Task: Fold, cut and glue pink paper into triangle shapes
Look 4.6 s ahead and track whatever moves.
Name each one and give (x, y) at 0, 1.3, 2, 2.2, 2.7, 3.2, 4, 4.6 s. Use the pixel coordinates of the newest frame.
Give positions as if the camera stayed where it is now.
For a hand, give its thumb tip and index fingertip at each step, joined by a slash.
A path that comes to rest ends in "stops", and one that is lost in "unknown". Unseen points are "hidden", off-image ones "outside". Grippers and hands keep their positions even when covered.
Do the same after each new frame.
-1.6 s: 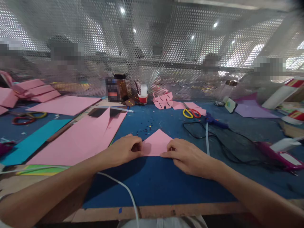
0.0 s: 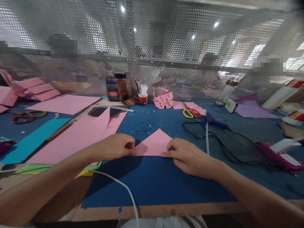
left hand: (136, 152)/(130, 153) (143, 152)/(143, 156) (143, 153)/(143, 156) (142, 154)/(141, 157) (146, 153)/(142, 155) (144, 151)/(141, 152) (145, 151)/(140, 152) (147, 151)/(150, 155)
right hand: (175, 157)/(162, 157) (169, 158)/(165, 155) (170, 153)/(170, 155) (171, 154)/(170, 156) (171, 155)/(170, 155) (169, 155)/(172, 154) (186, 153)/(185, 153) (187, 152)/(190, 153)

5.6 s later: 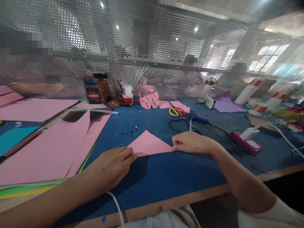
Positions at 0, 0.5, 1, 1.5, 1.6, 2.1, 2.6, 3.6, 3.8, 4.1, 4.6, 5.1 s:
left hand: (130, 161)/(139, 160) (128, 161)/(146, 154) (128, 162)/(142, 157) (127, 162)/(141, 157) (127, 162)/(140, 157) (128, 162)/(142, 157) (135, 165)/(147, 156) (144, 164)/(152, 159) (145, 163)/(154, 157) (146, 164)/(157, 155) (149, 166)/(159, 154) (153, 168)/(162, 154)
right hand: (172, 149)/(179, 149) (176, 148)/(182, 150) (162, 146)/(152, 145) (153, 159)/(145, 157) (153, 159)/(146, 157) (159, 156)/(153, 157) (155, 151)/(156, 152) (163, 151)/(163, 151) (166, 151)/(166, 150) (171, 149)/(171, 149) (174, 149)/(174, 149) (177, 150)/(179, 149)

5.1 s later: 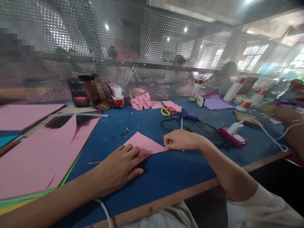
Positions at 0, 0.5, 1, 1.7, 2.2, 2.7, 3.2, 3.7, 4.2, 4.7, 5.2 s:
left hand: (143, 170)/(153, 154) (148, 169)/(154, 154) (148, 170)/(153, 155) (148, 170)/(154, 154) (148, 170)/(154, 154) (146, 170)/(151, 156) (132, 172)/(140, 160) (120, 173)/(129, 162) (113, 171)/(120, 165) (115, 159)/(112, 163) (115, 157)/(105, 163)
right hand: (168, 149)/(170, 148) (163, 146)/(163, 145) (156, 151)/(155, 147) (170, 146)/(163, 148) (172, 142)/(165, 144) (158, 153)/(157, 150) stops

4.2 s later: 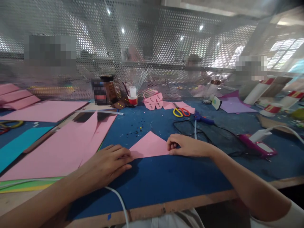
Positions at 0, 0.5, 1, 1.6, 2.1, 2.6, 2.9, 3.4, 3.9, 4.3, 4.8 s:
left hand: (128, 166)/(135, 161) (130, 155)/(127, 158) (130, 153)/(121, 158) (127, 155)/(133, 158) (136, 154)/(132, 157) (132, 154)/(130, 156) (128, 154)/(129, 155) (124, 154)/(126, 155) (119, 157)/(117, 155) (124, 156)/(123, 153) (132, 156)/(134, 158)

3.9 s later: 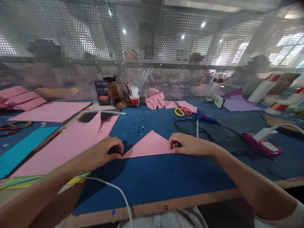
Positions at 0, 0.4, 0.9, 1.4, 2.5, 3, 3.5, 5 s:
left hand: (123, 155)/(121, 154) (127, 154)/(126, 152) (134, 154)/(136, 156) (135, 154)/(135, 158) (136, 153)/(135, 155) (134, 155)/(139, 159) (144, 161)/(148, 157) (148, 167)/(159, 153)
right hand: (173, 152)/(172, 150) (172, 152)/(171, 150) (169, 153)/(169, 149) (166, 153)/(168, 153) (175, 150)/(178, 150) (174, 150)/(181, 150) (175, 150)/(181, 150) (180, 148)/(188, 150)

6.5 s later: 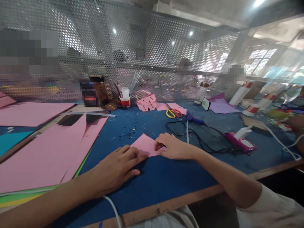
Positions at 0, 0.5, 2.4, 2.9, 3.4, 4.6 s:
left hand: (140, 172)/(150, 158) (140, 171)/(151, 155) (128, 167)/(132, 166) (108, 166)/(122, 168) (91, 172)/(103, 174) (128, 156)/(127, 160)
right hand: (161, 152)/(157, 151) (169, 151)/(166, 151) (169, 153)/(166, 148) (168, 153)/(166, 148) (168, 153)/(166, 148) (155, 150)/(156, 151)

